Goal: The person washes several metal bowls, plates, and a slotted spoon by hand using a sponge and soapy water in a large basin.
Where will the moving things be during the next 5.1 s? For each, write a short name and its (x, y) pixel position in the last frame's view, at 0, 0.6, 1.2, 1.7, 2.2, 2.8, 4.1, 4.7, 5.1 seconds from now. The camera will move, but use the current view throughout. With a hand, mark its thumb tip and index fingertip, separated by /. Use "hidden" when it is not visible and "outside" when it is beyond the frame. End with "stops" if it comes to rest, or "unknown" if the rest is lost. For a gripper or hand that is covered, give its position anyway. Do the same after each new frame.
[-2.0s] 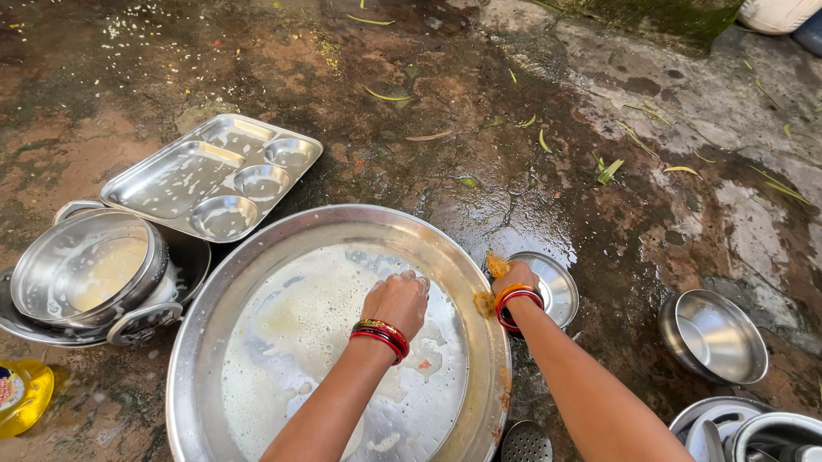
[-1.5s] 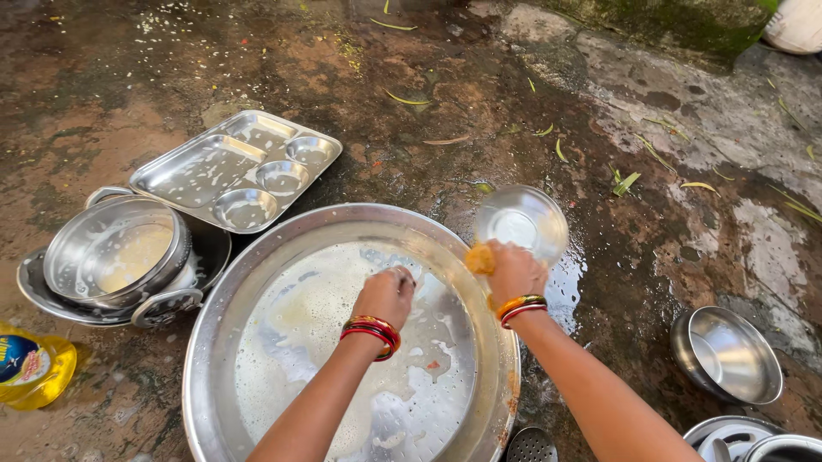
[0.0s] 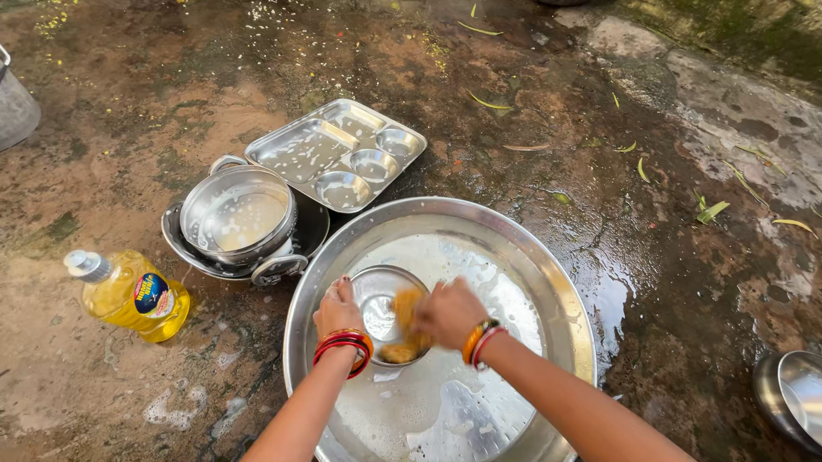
small shallow steel plate: (383, 314) (379, 317) (394, 321) (385, 324) (392, 313) (390, 318) (397, 308) (405, 280) (402, 293)
yellow-orange scrubbing sponge: (407, 321) (393, 308) (391, 290) (397, 308) (388, 330) (392, 328) (402, 296) (429, 292) (427, 289)
left hand: (343, 279)/(346, 288) (335, 286)/(337, 291) (345, 284)/(354, 304) (339, 287)/(343, 293) (350, 275)/(351, 288) (349, 275)/(351, 282) (384, 285)/(389, 269) (372, 268)/(374, 253) (378, 274)/(383, 260)
right hand: (411, 322)/(415, 317) (400, 312)/(399, 310) (396, 311)/(402, 307) (408, 321)/(413, 319) (409, 333)/(411, 331) (410, 337)/(420, 329) (416, 286)/(406, 277) (421, 296)/(411, 286) (422, 297)/(410, 288)

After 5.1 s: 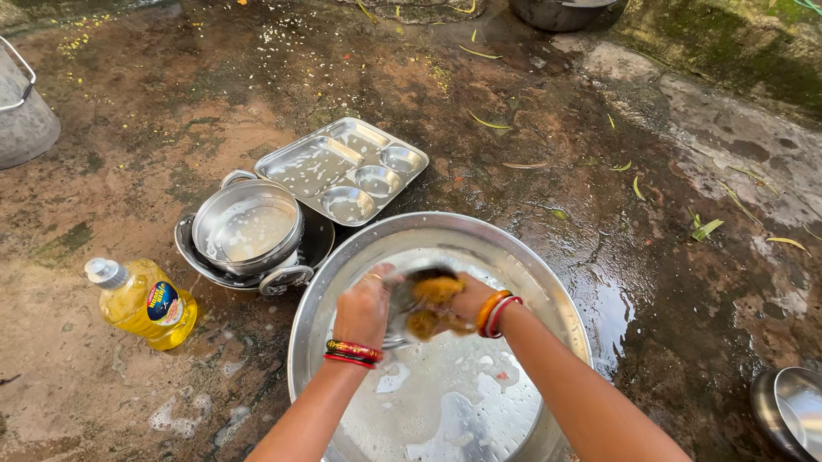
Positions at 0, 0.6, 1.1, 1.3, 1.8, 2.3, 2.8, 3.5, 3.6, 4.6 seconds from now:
small shallow steel plate: (408, 303) (412, 302) (417, 269) (412, 282) (388, 298) (396, 314) (394, 325) (399, 320) (401, 351) hidden
yellow-orange scrubbing sponge: (433, 299) (430, 308) (427, 292) (428, 310) (429, 288) (427, 291) (407, 288) (420, 288) (390, 302) (383, 309)
left hand: (386, 284)/(390, 270) (390, 287)/(395, 271) (384, 252)/(386, 249) (368, 266)/(376, 268) (374, 286)/(360, 267) (377, 280)/(380, 282) (368, 286)/(378, 295) (412, 319)/(412, 305) (420, 318)/(419, 311) (428, 333)/(422, 320)
right hand: (428, 307)/(416, 298) (424, 318)/(418, 306) (407, 305)/(399, 291) (426, 299)/(419, 279) (446, 291)/(439, 250) (426, 276)/(421, 285) (416, 285)/(408, 283) (426, 271)/(413, 267) (404, 304)/(396, 291) (399, 292)/(404, 294)

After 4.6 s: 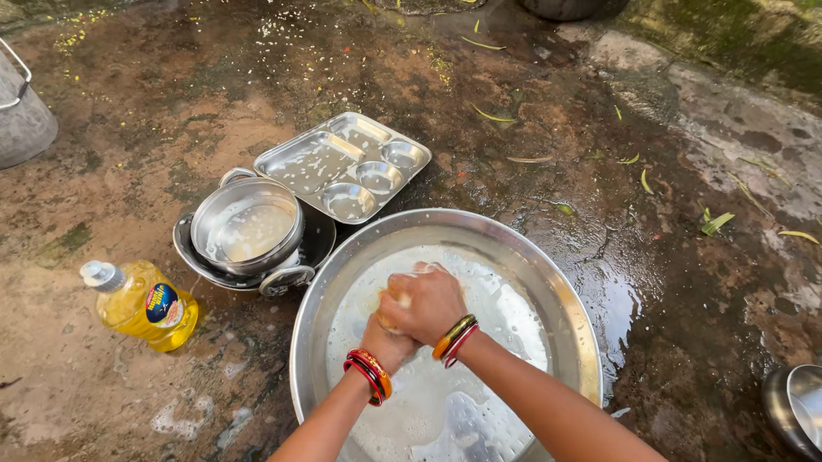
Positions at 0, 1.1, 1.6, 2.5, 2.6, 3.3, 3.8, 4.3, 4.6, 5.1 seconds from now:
small shallow steel plate: hidden (430, 306) (426, 307) (418, 310) (417, 310) (410, 309) (422, 297) (406, 307) (408, 309) (416, 307)
yellow-orange scrubbing sponge: (385, 309) (436, 264) (393, 314) (406, 276) (388, 311) (394, 277) (413, 257) (397, 278) (393, 283) (383, 313)
right hand: (401, 293)/(407, 294) (424, 241)/(426, 259) (404, 302)/(417, 300) (406, 263)/(412, 270) (395, 292)/(406, 291) (396, 272)/(408, 272) (409, 245)/(413, 258) (393, 269)/(401, 271) (389, 269)/(396, 274) (398, 289)/(404, 287)

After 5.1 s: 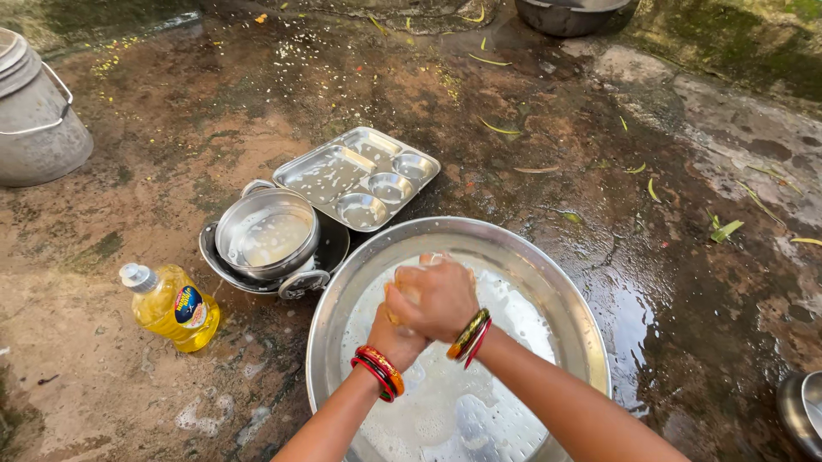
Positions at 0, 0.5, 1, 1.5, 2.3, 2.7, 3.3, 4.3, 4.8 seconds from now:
small shallow steel plate: (425, 307) (433, 305) (441, 306) (430, 308) (425, 297) (413, 292) (418, 298) (412, 299) (426, 317)
yellow-orange scrubbing sponge: (392, 312) (430, 265) (441, 262) (455, 297) (477, 348) (469, 301) (455, 342) (466, 330) (467, 339)
left hand: (441, 323)/(434, 311) (443, 329)/(433, 328) (447, 338)/(444, 332) (430, 285)/(433, 302) (394, 305)/(394, 293) (385, 294)/(395, 297) (396, 301)/(405, 309) (375, 311)/(383, 318) (408, 320)/(414, 326)
right hand: (406, 288)/(413, 287) (426, 251)/(428, 267) (441, 253)/(439, 262) (460, 262)/(441, 273) (461, 294)/(456, 318) (467, 260)/(462, 279) (435, 306)/(438, 304) (459, 287)/(452, 301) (451, 290)/(455, 303)

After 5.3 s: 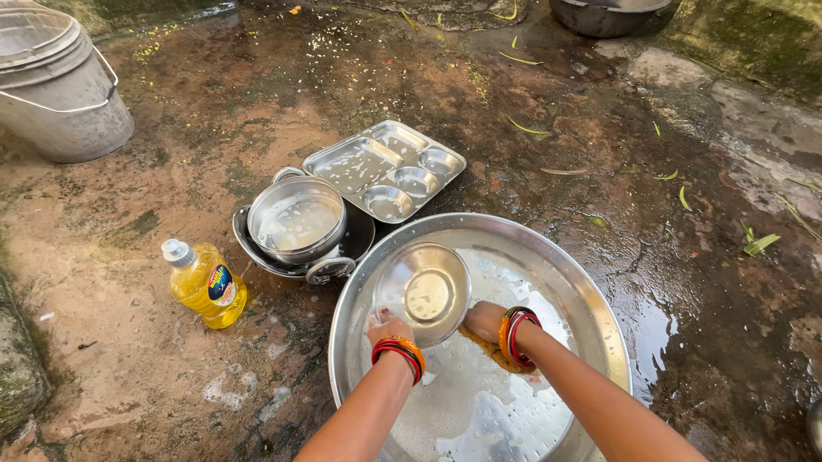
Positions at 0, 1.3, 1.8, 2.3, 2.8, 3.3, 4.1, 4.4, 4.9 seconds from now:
small shallow steel plate: (423, 295) (402, 255) (297, 224) (298, 213) stops
yellow-orange scrubbing sponge: (489, 346) (445, 256) (430, 276) (477, 316) (510, 338) (543, 346) outside (801, 375) (682, 281)
deep round steel bowl: (816, 429) (816, 429) (816, 429) (816, 429) (816, 429) (816, 429) outside outside (729, 277)
left hand: (385, 310)/(379, 312) (362, 250)/(356, 243) (293, 217)/(286, 227) (390, 238)/(364, 235) (467, 272)/(466, 271) (515, 294)/(514, 291) (682, 324)/(687, 320) (671, 326)/(679, 323) (572, 292)/(570, 292)
right hand: (470, 315)/(476, 327) (445, 255)/(443, 235) (432, 252)/(423, 253) (474, 297)/(468, 300) (500, 318)/(494, 317) (533, 327)/(528, 328) (813, 373)/outside (796, 383)/(805, 381) (668, 278)/(687, 270)

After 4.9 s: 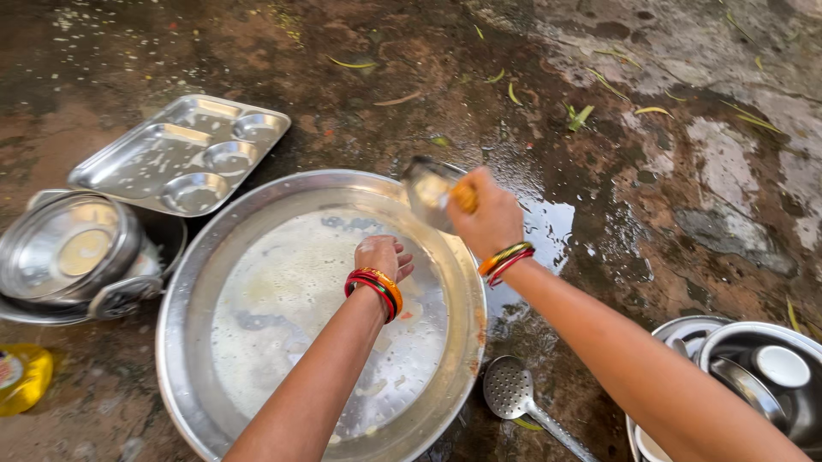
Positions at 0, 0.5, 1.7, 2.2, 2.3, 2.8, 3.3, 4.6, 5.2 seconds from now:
yellow-orange scrubbing sponge: (464, 196) (321, 253) (268, 314) (269, 290) (260, 299) (262, 309) (263, 321) (281, 299) (317, 282)
deep round steel bowl: (438, 195) (220, 315) (180, 324) (182, 312) (163, 288) (218, 306) (185, 320) (169, 324) (180, 329)
left hand: (392, 235)/(394, 234) (259, 314)/(242, 290) (233, 284)/(231, 277) (225, 270)/(221, 259) (216, 271)/(198, 255) (252, 285)/(235, 279) (233, 283)/(236, 257) (218, 298)/(233, 257) (236, 301)/(249, 265)
right hand: (451, 197)/(465, 184) (295, 258)/(318, 268) (282, 335)/(278, 322) (299, 334)/(290, 327) (283, 334)/(274, 327) (280, 353)/(266, 336) (296, 348)/(283, 339) (317, 331)/(301, 329) (311, 346)/(289, 327)

